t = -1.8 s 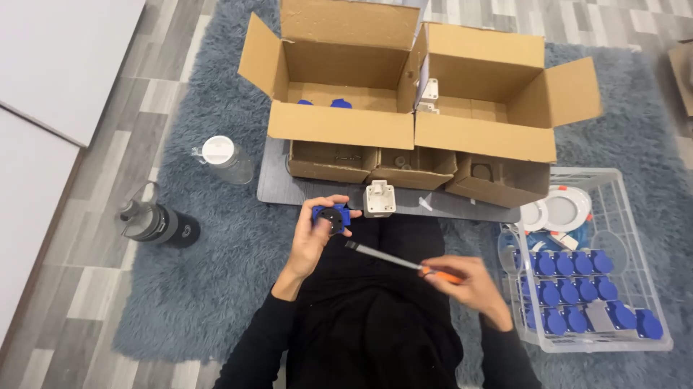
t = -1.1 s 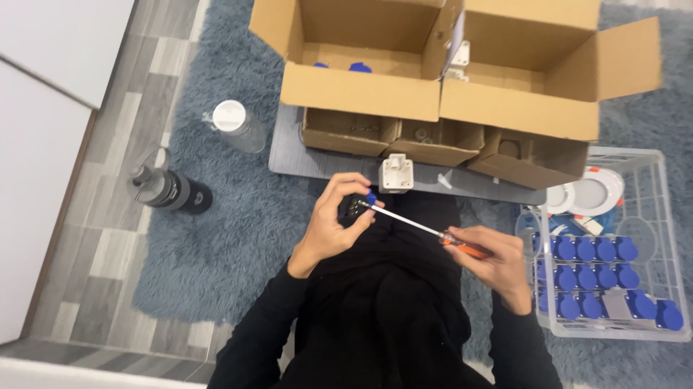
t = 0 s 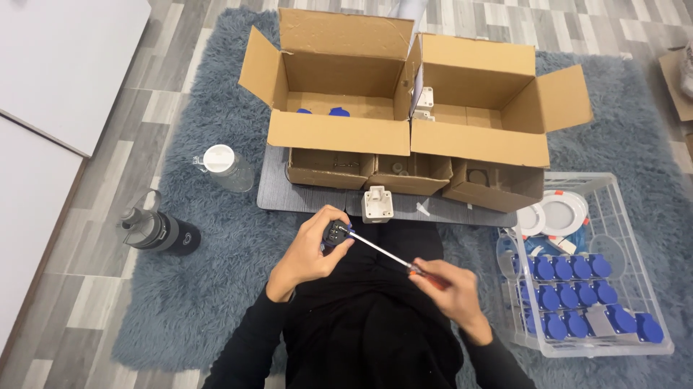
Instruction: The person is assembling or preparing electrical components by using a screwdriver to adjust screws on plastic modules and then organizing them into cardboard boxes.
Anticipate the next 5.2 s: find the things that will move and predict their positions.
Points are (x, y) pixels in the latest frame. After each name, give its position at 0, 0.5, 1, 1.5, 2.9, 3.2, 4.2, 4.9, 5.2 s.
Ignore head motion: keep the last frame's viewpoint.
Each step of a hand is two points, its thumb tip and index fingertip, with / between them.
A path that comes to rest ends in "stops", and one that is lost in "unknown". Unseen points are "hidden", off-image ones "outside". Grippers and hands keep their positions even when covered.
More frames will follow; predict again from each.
blue and black socket insert with flip lid: (336, 234) (337, 229) (346, 228) (342, 234) (337, 229) (341, 228) (351, 230) (343, 232) (307, 215)
orange-handled screwdriver: (405, 264) (405, 264) (417, 263) (413, 265) (419, 270) (426, 270) (406, 255) (413, 270) (416, 269)
left hand: (348, 243)/(348, 227) (347, 239)/(347, 219) (357, 240)/(354, 221) (354, 244)/(353, 227) (348, 240)/(346, 218) (353, 240)/(351, 219) (358, 244)/(361, 222) (352, 244)/(357, 224) (322, 234)/(316, 199)
right hand: (413, 280)/(419, 263) (414, 279)/(419, 266) (425, 271)/(429, 264) (420, 279)/(422, 261) (414, 279)/(418, 268) (417, 282)/(421, 272) (422, 282)/(428, 273) (413, 292)/(410, 277) (410, 286)/(406, 272)

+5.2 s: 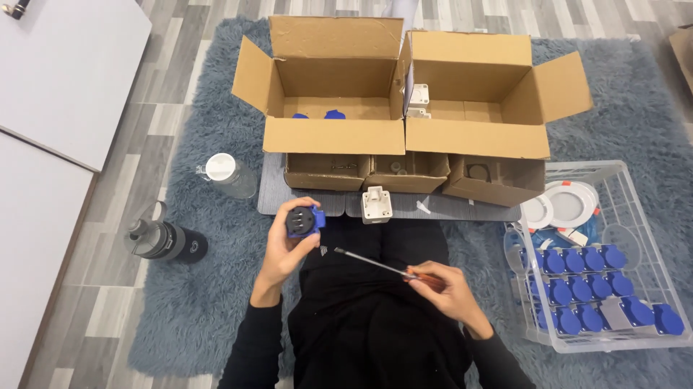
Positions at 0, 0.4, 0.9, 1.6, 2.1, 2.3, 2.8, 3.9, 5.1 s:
blue and black socket insert with flip lid: (304, 221) (343, 258) (378, 267) (386, 279) (381, 280) (383, 275) (384, 264) stops
orange-handled screwdriver: (401, 272) (380, 285) (396, 298) stops
left hand: (320, 240)/(312, 206) (335, 258)/(353, 248) (369, 255)/(393, 252) (373, 254)/(385, 279) (368, 253)/(391, 261) (370, 256)/(393, 257) (390, 284)/(389, 255) (376, 279)/(383, 252) (383, 284)/(385, 251)
right hand: (412, 287)/(408, 274) (396, 284)/(394, 270) (366, 280)/(378, 247) (420, 258)/(396, 270) (375, 303)/(385, 263) (376, 294)/(392, 257) (397, 267)/(392, 251) stops

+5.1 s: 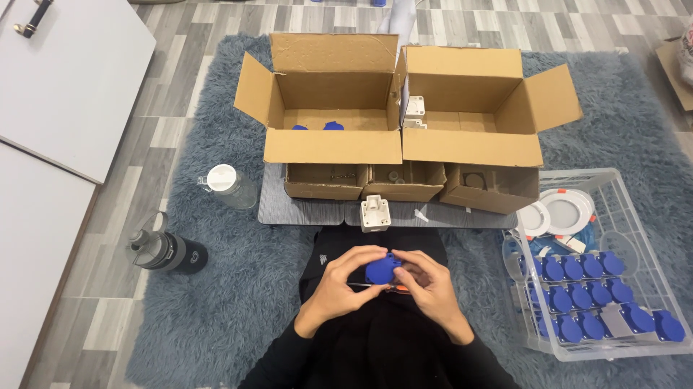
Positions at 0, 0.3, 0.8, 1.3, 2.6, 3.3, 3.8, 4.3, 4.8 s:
blue and black socket insert with flip lid: (381, 269) (379, 265) (382, 267) (382, 269) (329, 164) (319, 121) stops
left hand: (382, 288)/(384, 255) (380, 274)/(381, 244) (384, 289)/(385, 251) (382, 289)/(383, 254) (340, 179)/(333, 149) (360, 216)/(355, 196) (393, 235)/(360, 197) (390, 232)/(364, 206) (386, 232)/(364, 210)
right hand: (396, 274)/(391, 253) (395, 279)/(393, 262) (396, 277)/(394, 257) (399, 273)/(391, 250) (373, 294)/(369, 276) (387, 279)/(385, 268) (413, 234)/(421, 219) (414, 224)/(407, 218) (372, 212)/(370, 209)

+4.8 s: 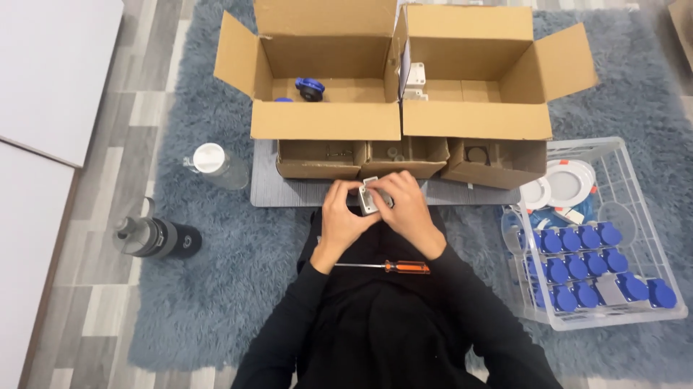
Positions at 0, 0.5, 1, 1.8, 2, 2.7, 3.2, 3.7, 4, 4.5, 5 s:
white plastic socket housing: (369, 198) (368, 198) (369, 200) (369, 200) (370, 199) (370, 197) (371, 199) (379, 197) (378, 197) (367, 202) (392, 215)
left hand: (385, 211)/(362, 188) (383, 211)/(361, 189) (384, 211)/(363, 190) (387, 211)/(364, 189) (386, 211)/(364, 190) (385, 210)/(364, 189) (384, 212)/(365, 190) (392, 213)/(365, 190) (391, 213)/(365, 191) (389, 216)/(361, 179) (387, 242)/(389, 203)
right hand: (371, 191)/(368, 187) (369, 189)/(365, 185) (370, 191)/(364, 188) (371, 189)/(364, 188) (369, 191)/(363, 190) (372, 190)/(366, 189) (372, 191)/(366, 190) (399, 186)/(396, 183) (399, 185)/(394, 179) (402, 188)/(396, 183) (402, 216)/(395, 190)

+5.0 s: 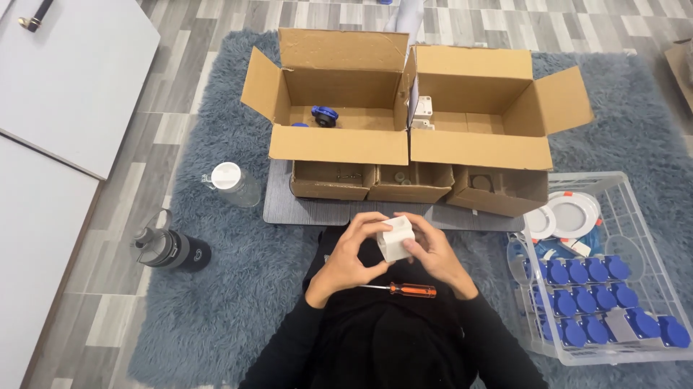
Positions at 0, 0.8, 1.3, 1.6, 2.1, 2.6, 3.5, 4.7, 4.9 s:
white plastic socket housing: (395, 239) (399, 244) (402, 247) (398, 244) (394, 243) (466, 117) (448, 109) (443, 115) (443, 115)
white socket with blue lid: (642, 325) (642, 325) (642, 325) (642, 325) (642, 325) (642, 325) (642, 325) (543, 153) (568, 213)
left hand: (390, 264)/(392, 226) (397, 269)/(387, 217) (402, 277)/(396, 223) (399, 268)/(393, 221) (400, 269)/(393, 219) (387, 244)/(384, 209) (386, 235)/(384, 220) (300, 193)/(288, 179) (342, 204)/(335, 189)
right hand: (404, 240)/(398, 215) (399, 264)/(399, 230) (409, 258)/(407, 222) (407, 268)/(411, 210) (401, 277)/(402, 220) (464, 141)/(489, 96) (448, 122)/(447, 96) (537, 153)/(554, 137) (555, 210)/(574, 192)

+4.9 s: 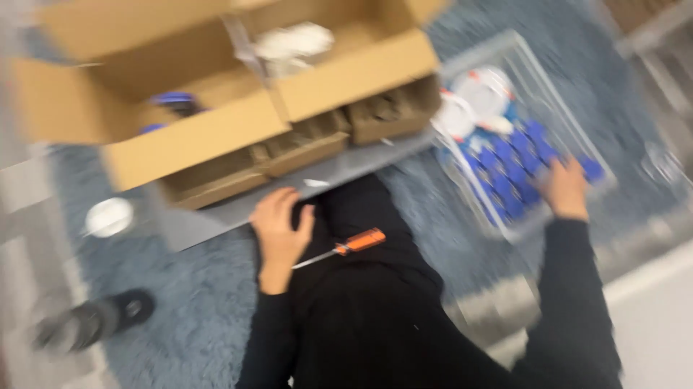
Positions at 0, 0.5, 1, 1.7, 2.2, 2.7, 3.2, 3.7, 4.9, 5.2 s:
white socket with blue lid: (548, 180) (540, 224) (354, 250) (355, 220) (363, 221) stops
left hand: (309, 208)/(298, 194) (365, 233)/(360, 217) (360, 268)/(351, 239) (363, 235)/(353, 208) (355, 225)/(362, 212) (369, 226)/(352, 226) (368, 221)/(349, 219) (356, 222)/(356, 211) (379, 231)/(373, 216) (374, 228)/(369, 217)
right hand: (533, 180)/(550, 160) (530, 237)/(559, 214) (367, 263)/(365, 229) (390, 230)/(392, 211) (362, 236)/(366, 208) (363, 235)/(368, 211) (362, 235)/(366, 211) (360, 234)/(366, 209) (363, 233)/(368, 205) (384, 279)/(381, 263)

